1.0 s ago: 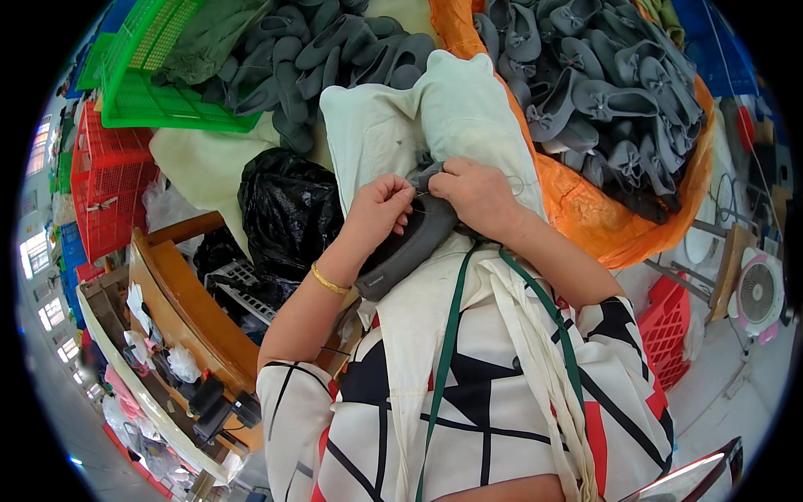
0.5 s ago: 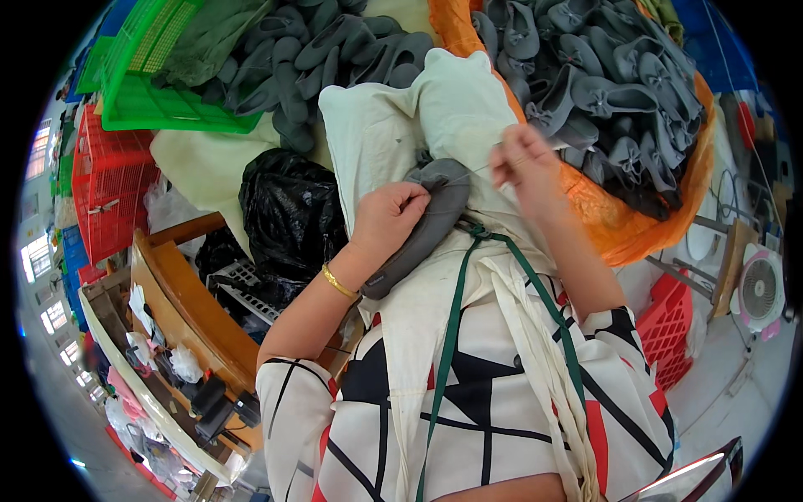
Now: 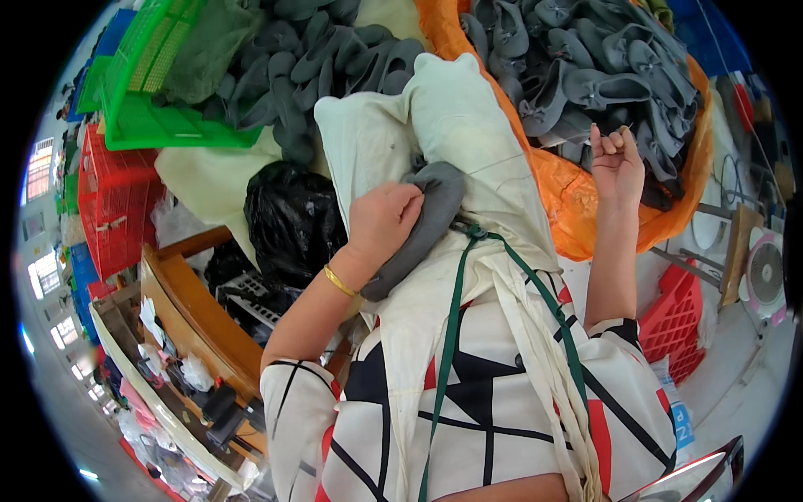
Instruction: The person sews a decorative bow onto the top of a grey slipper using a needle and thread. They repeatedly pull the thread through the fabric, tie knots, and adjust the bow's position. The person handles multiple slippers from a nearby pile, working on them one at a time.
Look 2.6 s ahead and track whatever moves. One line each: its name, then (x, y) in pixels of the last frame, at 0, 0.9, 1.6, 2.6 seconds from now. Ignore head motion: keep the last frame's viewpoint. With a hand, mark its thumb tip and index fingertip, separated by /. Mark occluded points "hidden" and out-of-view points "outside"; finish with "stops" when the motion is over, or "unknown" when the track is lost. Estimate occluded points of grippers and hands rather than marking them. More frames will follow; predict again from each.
sewing needle with thread: (590, 138) (656, 83) (470, 171) (455, 200)
left hand: (418, 202)/(416, 199) (416, 194)/(412, 193) (413, 185)/(407, 185) (419, 180)/(418, 183)
right hand: (624, 129)/(622, 138) (657, 91)/(653, 95) (480, 179)/(483, 174) (472, 235)/(467, 219)

